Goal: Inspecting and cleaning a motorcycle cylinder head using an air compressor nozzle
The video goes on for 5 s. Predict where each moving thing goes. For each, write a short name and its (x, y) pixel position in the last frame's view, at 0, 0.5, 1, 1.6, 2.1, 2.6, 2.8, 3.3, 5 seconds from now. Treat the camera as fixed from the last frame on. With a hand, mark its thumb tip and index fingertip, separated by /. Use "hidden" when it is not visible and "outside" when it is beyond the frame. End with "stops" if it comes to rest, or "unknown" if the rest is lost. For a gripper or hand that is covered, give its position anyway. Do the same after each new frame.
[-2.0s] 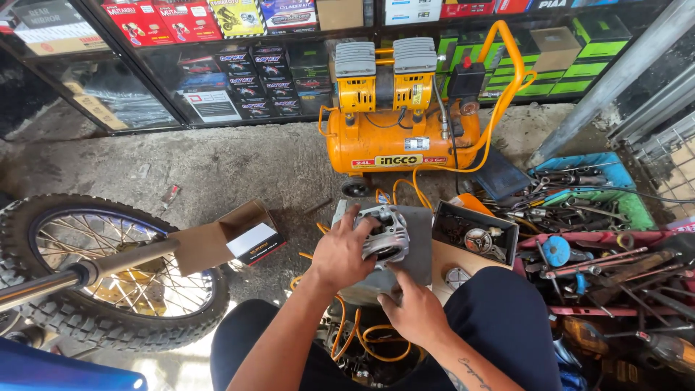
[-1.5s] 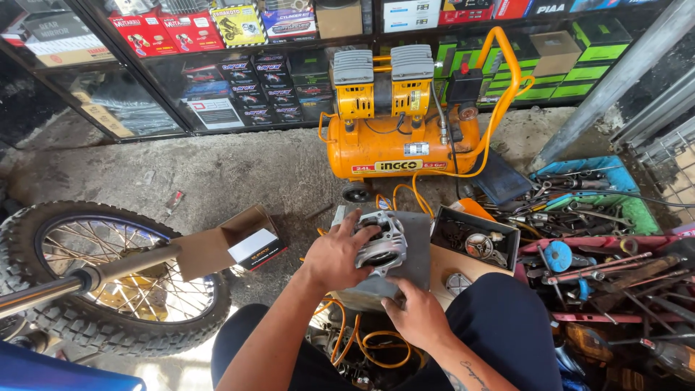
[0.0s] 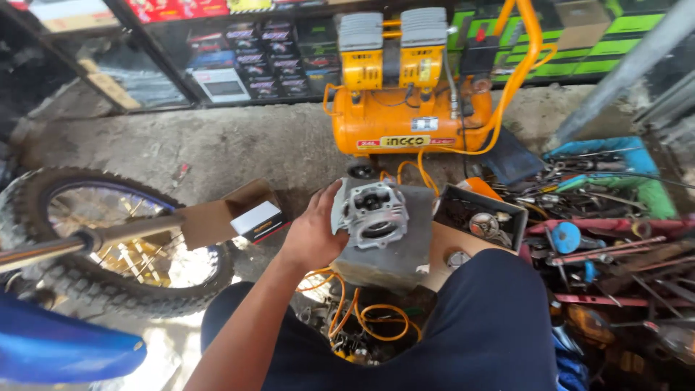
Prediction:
silver cylinder head: (371, 213) (393, 204) (388, 210) (389, 225) (389, 227) (395, 225) (395, 227) (381, 222) (375, 226)
left hand: (339, 233)/(337, 179) (376, 228)/(369, 174) (380, 238)/(361, 185) (375, 250)/(366, 228) (360, 254)/(362, 230) (336, 246)/(335, 244) (351, 249)/(344, 260) (364, 224)/(358, 209) (372, 244)/(367, 209)

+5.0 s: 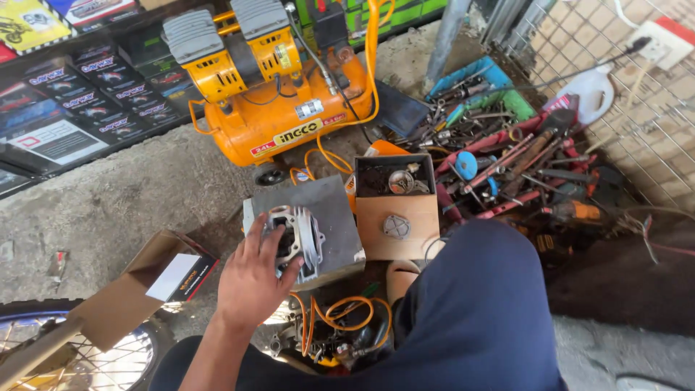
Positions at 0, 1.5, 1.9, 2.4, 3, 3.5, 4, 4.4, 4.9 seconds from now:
silver cylinder head: (293, 241) (305, 257) (303, 260) (303, 257) (297, 272) (284, 293) (289, 282) (290, 279) (287, 289)
round ribbed metal cover: (396, 226) (386, 201) (383, 146) stops
round shiny cam cover: (401, 181) (401, 181) (401, 181) (411, 172) (414, 221) stops
left hand: (299, 260)/(278, 228) (292, 261)/(288, 244) (291, 267)/(285, 249) (291, 265)/(283, 247) (283, 284)/(279, 266) (263, 306)/(260, 288) (275, 299)/(274, 276) (276, 296)/(277, 275) (266, 302)/(265, 287)
right hand: (481, 387)/(482, 383) (404, 261)/(399, 243) (414, 213)/(416, 211) (423, 179)/(424, 171) (406, 212)/(407, 208) (380, 191)/(378, 187) (404, 167)/(412, 168) (394, 171)/(403, 178) (404, 181)/(404, 184)

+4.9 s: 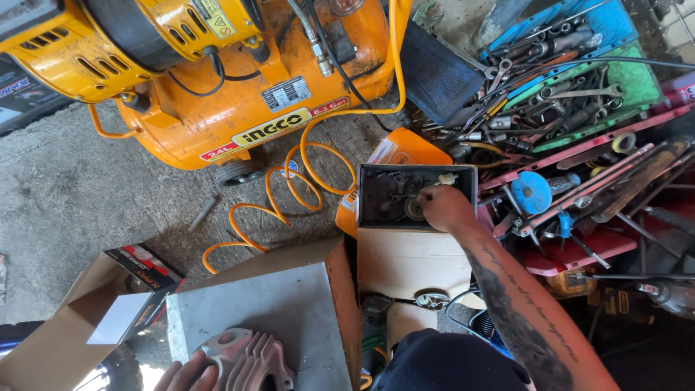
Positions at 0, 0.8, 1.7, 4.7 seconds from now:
round metal sprocket: (415, 207) (374, 195) stops
right hand: (423, 200)/(423, 202) (422, 184)/(427, 190) (464, 181)/(456, 185) (451, 196)/(457, 206)

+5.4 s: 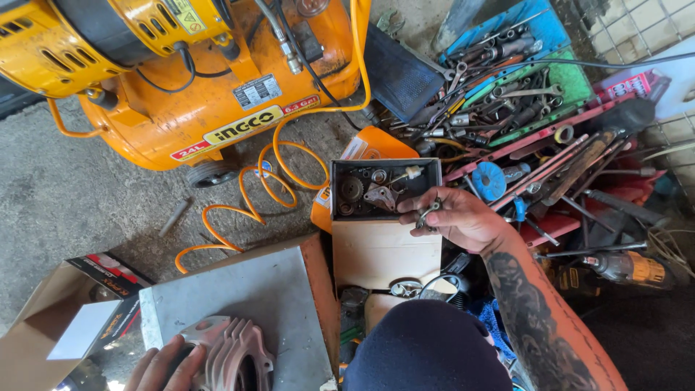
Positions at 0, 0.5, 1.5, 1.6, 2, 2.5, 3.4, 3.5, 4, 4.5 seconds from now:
silver cylinder head: (226, 353) (225, 352) outside outside outside stops
metal rocker arms: (428, 212) (428, 209) (404, 275) (362, 372) outside outside outside outside outside outside
left hand: (197, 371)/(201, 346) (202, 375)/(203, 345) outside/(179, 374) outside outside outside outside outside outside outside
right hand: (431, 218)/(423, 208) (429, 200)/(420, 193) (385, 239)/(377, 250) (330, 334)/(322, 341) outside outside outside outside outside outside

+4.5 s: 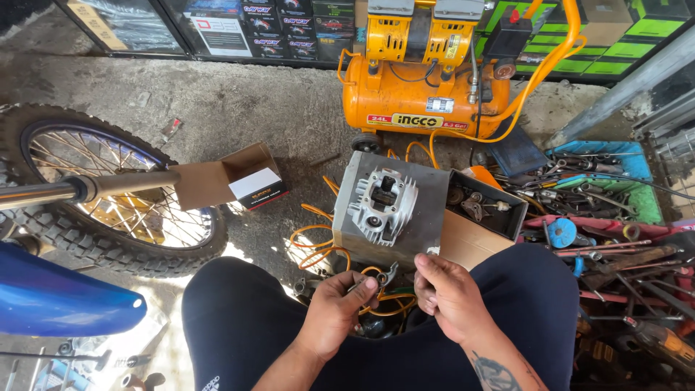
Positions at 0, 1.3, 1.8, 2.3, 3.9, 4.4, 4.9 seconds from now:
yellow air blow gun: hidden hidden hidden hidden hidden (452, 113) (295, 264)
orange coiled air hose: (324, 254) (324, 254) (367, 290) (385, 261) (255, 193) (252, 203) (292, 213)
metal rocker arms: (382, 277) (395, 224) (312, 235) hidden (163, 114) (232, 221) (258, 196)
left hand: (371, 279)/(374, 291) (399, 234)/(398, 227) (306, 203)/(319, 217) (376, 287)/(382, 223) (205, 130)/(188, 142) (245, 240)/(252, 207) (284, 195)/(283, 218)
right hand: (422, 259)/(424, 283) (421, 211)/(416, 223) (412, 296)/(424, 276) (389, 288)/(408, 302) (342, 288)/(346, 295) (400, 146)/(395, 86) (307, 273)/(313, 234)

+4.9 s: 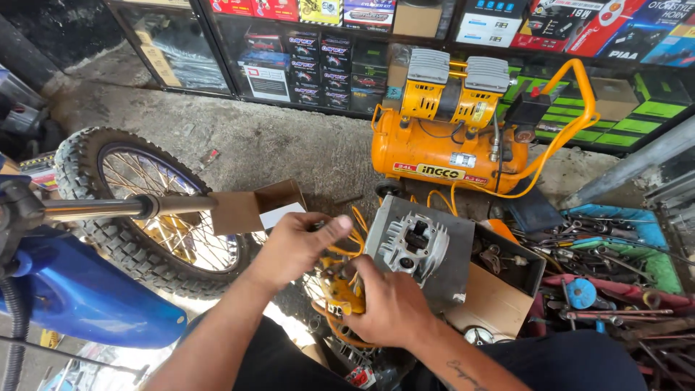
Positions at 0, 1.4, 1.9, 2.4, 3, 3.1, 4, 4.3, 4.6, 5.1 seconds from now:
yellow air blow gun: (341, 293) (363, 274) (517, 287) (578, 294) (478, 298) (429, 305) (376, 328) (375, 321) (375, 315) hidden
orange coiled air hose: (342, 244) (335, 335) (402, 323) (435, 292) (426, 318) (417, 332) (345, 328) (357, 326) stops
metal rocker arms: (318, 226) (330, 250) (443, 244) (437, 237) (431, 229) (401, 237) (381, 270) (375, 281) (380, 273) (399, 278)
left hand: (344, 227)/(335, 248) (327, 227)/(339, 220) (445, 253)/(454, 248) (473, 244)/(466, 242) (436, 198)/(445, 208) (398, 213)/(413, 219) (357, 281)/(364, 266) (380, 294)/(384, 278) (383, 285)/(386, 270) (391, 287)/(400, 273)
right hand: (351, 302)/(360, 266) (356, 291)/(368, 292) (498, 292)/(491, 280) (570, 285)/(558, 282) (466, 305)/(463, 309) (423, 309)/(430, 309) (377, 348)/(380, 334) (376, 343)/(389, 338) (403, 323)/(404, 332) (413, 286)/(409, 270)

